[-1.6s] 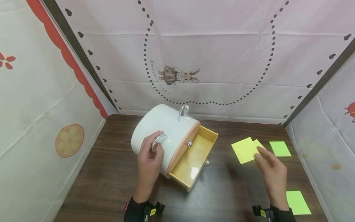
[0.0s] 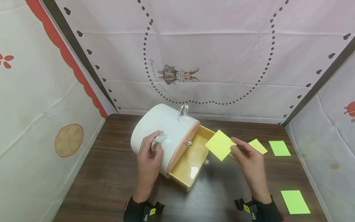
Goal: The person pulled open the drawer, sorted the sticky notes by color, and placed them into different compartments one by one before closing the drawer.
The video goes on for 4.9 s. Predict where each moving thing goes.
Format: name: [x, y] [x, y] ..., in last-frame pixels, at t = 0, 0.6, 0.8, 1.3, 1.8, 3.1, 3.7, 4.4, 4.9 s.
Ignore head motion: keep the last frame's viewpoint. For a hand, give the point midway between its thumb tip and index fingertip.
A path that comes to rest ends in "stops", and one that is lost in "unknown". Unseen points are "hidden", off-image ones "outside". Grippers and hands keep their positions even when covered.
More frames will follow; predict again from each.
yellow sticky note: [220, 145] [208, 144] [203, 144] [200, 146] [198, 149] [196, 152] stops
yellow sticky note: [257, 147] [257, 147] [257, 147] [257, 147] [257, 147] [257, 147] [256, 148] [239, 164] [237, 168]
right hand: [224, 142] [209, 142] [204, 142] [197, 144] [194, 144] [220, 140] [239, 154] [234, 158] [233, 162]

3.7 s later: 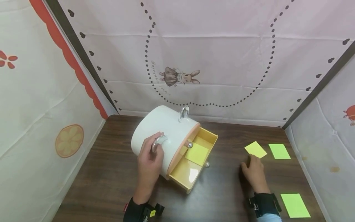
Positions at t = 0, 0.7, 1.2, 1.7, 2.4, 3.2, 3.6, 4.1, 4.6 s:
yellow sticky note: [256, 150] [239, 166] [237, 170] [236, 169] [232, 156] [227, 148] [227, 147] [218, 150] [209, 153]
right hand: [239, 157] [234, 161] [233, 165] [235, 163] [233, 152] [232, 145] [232, 144] [222, 147] [213, 150]

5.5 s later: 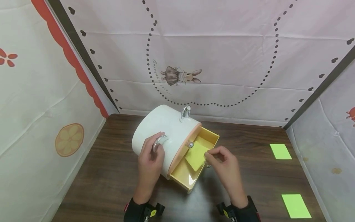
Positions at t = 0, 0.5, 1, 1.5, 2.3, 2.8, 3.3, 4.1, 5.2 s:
yellow sticky note: [196, 158] [194, 160] [187, 165] [185, 162] [185, 162] [185, 162] [185, 162] [185, 162] hidden
yellow drawer: [195, 159] [195, 159] [195, 159] [195, 159] [195, 159] [195, 159] [192, 158] [189, 155] [186, 153]
right hand: [199, 153] [193, 156] [188, 160] [192, 157] [203, 157] [200, 163] [196, 160] [189, 156] [182, 153]

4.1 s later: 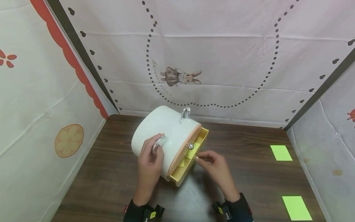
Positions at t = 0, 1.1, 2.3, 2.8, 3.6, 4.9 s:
right hand: [189, 157] [182, 154] [185, 151] [187, 153] [184, 160] [195, 165]

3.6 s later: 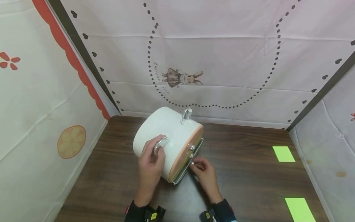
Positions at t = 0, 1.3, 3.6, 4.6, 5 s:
green sticky note: [300, 210] [300, 210] hidden [282, 196] [272, 193]
green drawer: [189, 162] [196, 162] [200, 164] stops
right hand: [185, 161] [197, 166] unknown

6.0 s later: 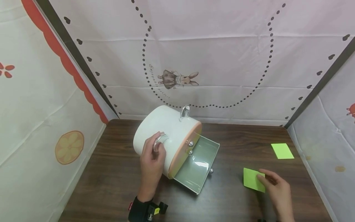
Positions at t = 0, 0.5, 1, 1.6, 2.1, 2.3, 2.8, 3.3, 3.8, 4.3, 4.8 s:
green sticky note: [254, 180] [238, 167] [224, 161] [215, 159] [207, 158] [205, 158] [201, 164] stops
green sticky note: [282, 151] [282, 151] [282, 151] [282, 151] [282, 151] [282, 151] [282, 151] [282, 151] [282, 151] [279, 152] [262, 161]
right hand: [250, 170] [240, 163] [227, 158] [218, 155] [209, 153] [206, 153] [209, 152] [228, 162] [261, 159] [266, 155] [250, 163]

